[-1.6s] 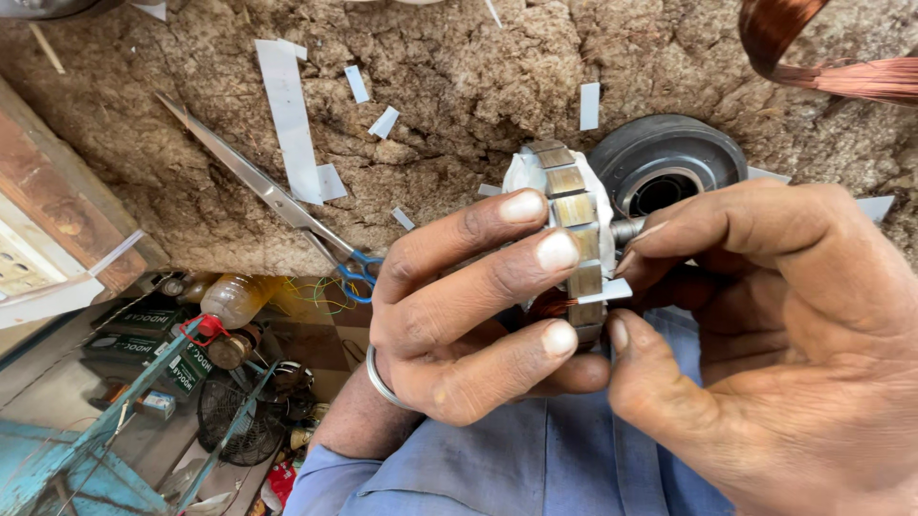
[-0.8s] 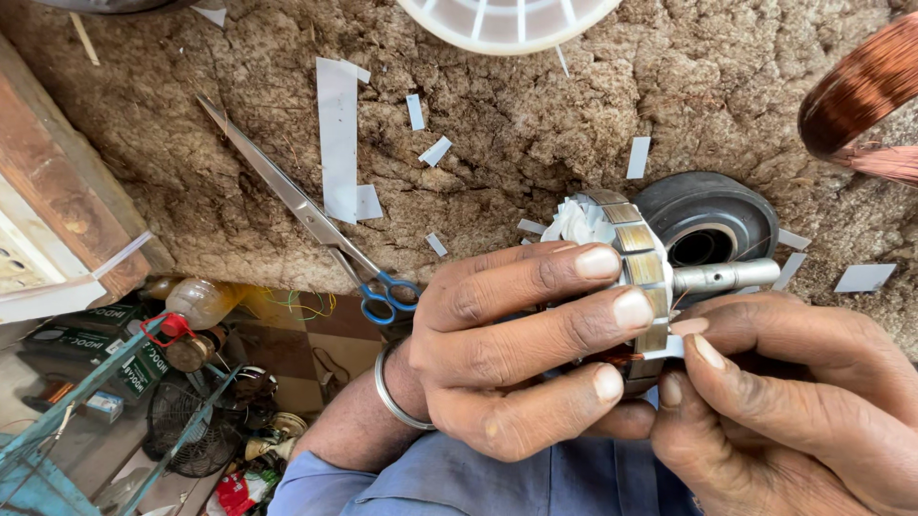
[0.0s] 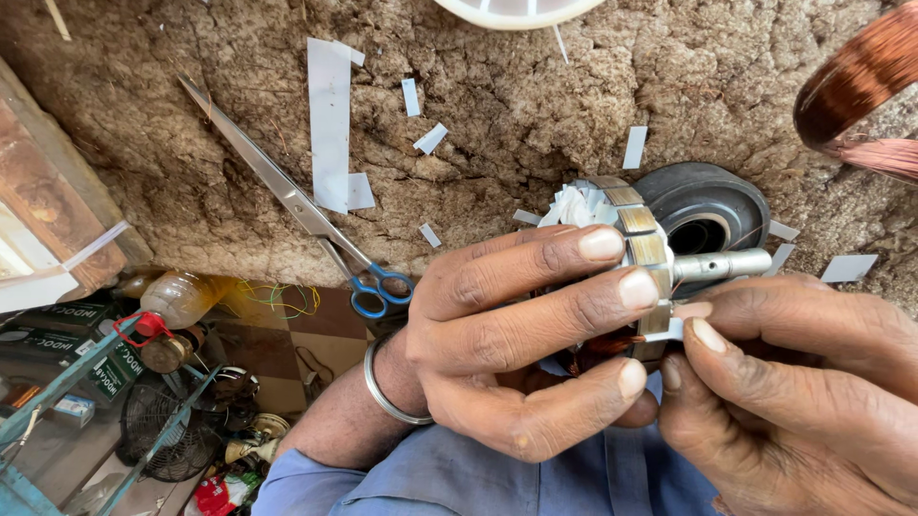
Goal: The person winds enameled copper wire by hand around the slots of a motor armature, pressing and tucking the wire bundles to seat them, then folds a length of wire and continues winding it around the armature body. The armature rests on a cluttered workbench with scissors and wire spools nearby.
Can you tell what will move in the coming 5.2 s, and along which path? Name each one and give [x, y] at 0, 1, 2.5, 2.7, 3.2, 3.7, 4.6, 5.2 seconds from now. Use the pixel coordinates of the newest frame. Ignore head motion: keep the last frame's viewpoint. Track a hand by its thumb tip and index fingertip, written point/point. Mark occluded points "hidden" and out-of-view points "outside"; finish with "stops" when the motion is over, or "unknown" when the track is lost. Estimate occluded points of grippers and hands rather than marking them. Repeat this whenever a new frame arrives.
motor armature with steel shaft: [637, 272] [641, 272] [655, 298] [659, 313] [708, 380] [714, 407] [734, 371] [614, 181]
left hand: [652, 393]/[629, 364] [646, 402]/[627, 364] [665, 408]/[646, 342] [644, 396]/[636, 340] [664, 448]/[667, 367] [674, 411]/[696, 348] [597, 344]/[602, 318] unknown
right hand: [658, 356]/[696, 326] [672, 354]/[707, 325] [707, 351]/[701, 333] [716, 365]/[705, 350] [721, 378]/[706, 356] [794, 347]/[804, 349] [752, 461]/[750, 449] [651, 227]/[630, 196]

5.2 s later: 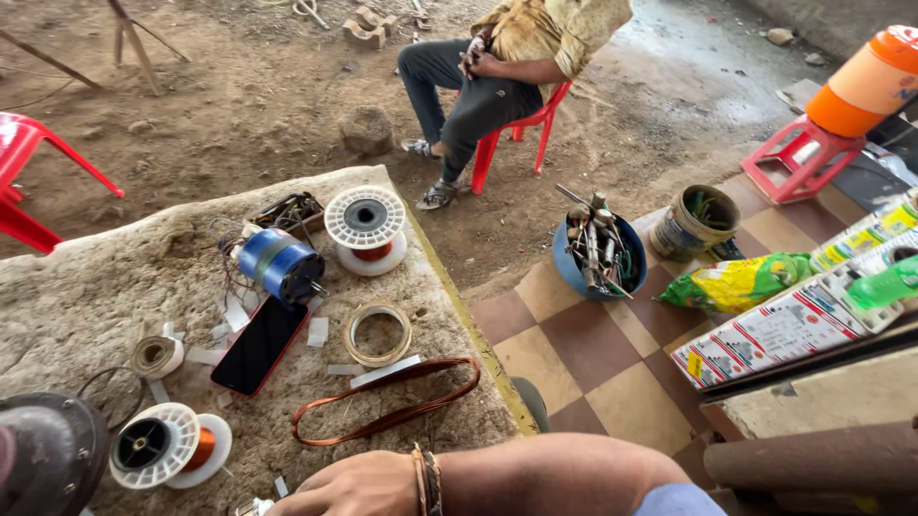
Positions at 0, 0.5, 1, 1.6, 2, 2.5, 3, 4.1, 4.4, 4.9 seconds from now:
motor armature with steel shaft: [258, 509] outside outside outside outside outside outside outside stops
right hand: outside/[301, 513] outside outside outside [373, 514]/[365, 499] outside outside outside outside outside

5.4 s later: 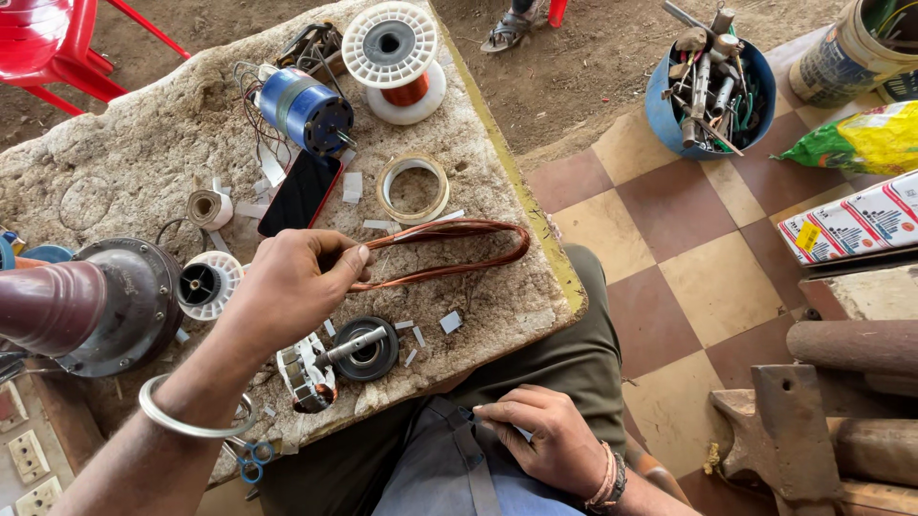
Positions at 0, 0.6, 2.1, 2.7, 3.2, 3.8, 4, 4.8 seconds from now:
long copper wire coil: [435, 254] [466, 264] [423, 363] [353, 331] [342, 329] [328, 323] [292, 337] [167, 400]
left hand: [364, 253]/[359, 264] [347, 259]/[370, 271] [315, 342]/[328, 335] [259, 373]/[265, 359] [223, 405]/[252, 372] [198, 443]/[181, 315] [94, 438]/[135, 374] outside
right hand: [486, 427]/[478, 413] [475, 436]/[468, 424] [535, 277]/[536, 243] [494, 272]/[472, 232] [363, 319]/[334, 291] [355, 394]/[297, 366] [358, 392]/[306, 369] [313, 408]/[284, 402]

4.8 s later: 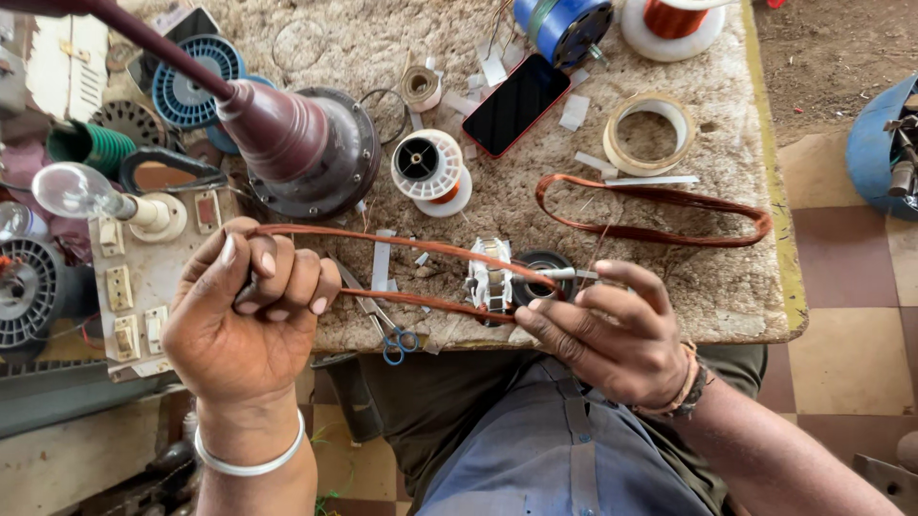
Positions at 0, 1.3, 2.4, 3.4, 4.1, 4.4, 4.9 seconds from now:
long copper wire coil: [406, 269] [402, 270] [387, 268] [370, 274] [396, 280] [416, 278] [414, 285]
left hand: [225, 244]/[264, 280] [370, 293]/[327, 282] [460, 314]/[476, 287] [453, 314]/[480, 289] [451, 325]/[473, 293] [458, 318]/[466, 293] [454, 256]/[456, 214]
right hand: [536, 331]/[517, 315] [526, 301]/[508, 291] [516, 303]/[512, 286] [451, 266]/[435, 211] [494, 263]/[484, 212] [499, 264]/[497, 224] [504, 266]/[500, 234]

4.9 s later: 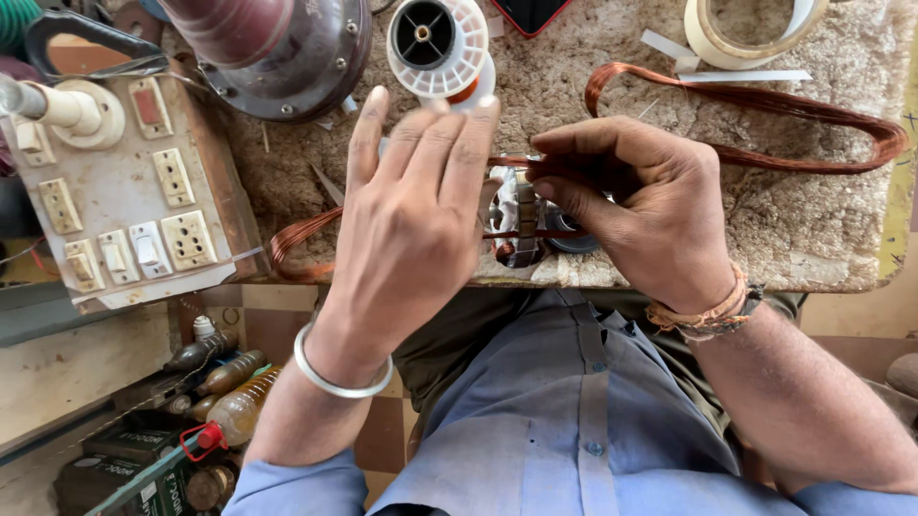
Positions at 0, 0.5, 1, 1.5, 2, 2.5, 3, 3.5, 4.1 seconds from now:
long copper wire coil: [423, 208] [439, 227] [433, 227] [438, 236] [433, 236] [423, 235] [416, 237] [385, 235] [374, 267]
left hand: [479, 171]/[487, 110] [491, 189]/[505, 162] [507, 208]/[502, 173] [541, 251]/[517, 196] [515, 214]/[508, 198] [505, 221]/[509, 204] [499, 219]/[498, 210] [463, 202]/[462, 197] [540, 273]/[506, 239]
right hand: [542, 185]/[540, 141] [547, 215]/[542, 147] [549, 204]/[551, 182] [551, 209]/[552, 190] [549, 210]/[552, 193] [550, 222]/[559, 202] [554, 207]/[558, 192] [559, 230]/[543, 202] [560, 226]/[546, 198]

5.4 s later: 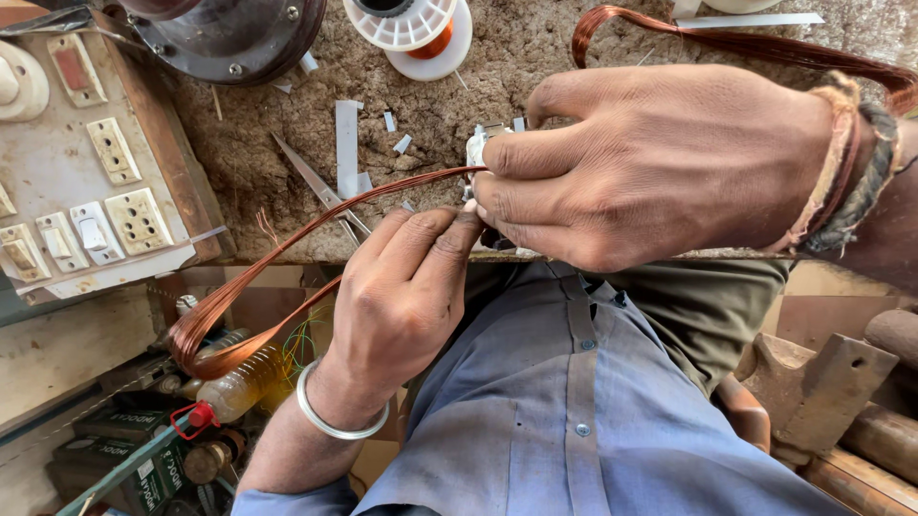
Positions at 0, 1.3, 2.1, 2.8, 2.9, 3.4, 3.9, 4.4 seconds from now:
long copper wire coil: [323, 251] [311, 267] [304, 255] [305, 256] [306, 244] [327, 214] [350, 226] [377, 222]
left hand: [460, 240]/[475, 211] [450, 249]/[464, 218] [452, 237]/[465, 211] [460, 237]/[468, 209] [457, 232]/[470, 203] [467, 169]/[441, 167] [480, 144]/[467, 122] [459, 139]/[451, 148]
right hand: [566, 222]/[558, 192] [566, 224]/[561, 208] [555, 213]/[545, 195] [574, 217]/[547, 206] [565, 212]/[541, 207] [549, 207]/[531, 201] [538, 211]/[534, 205] [632, 187]/[611, 165]

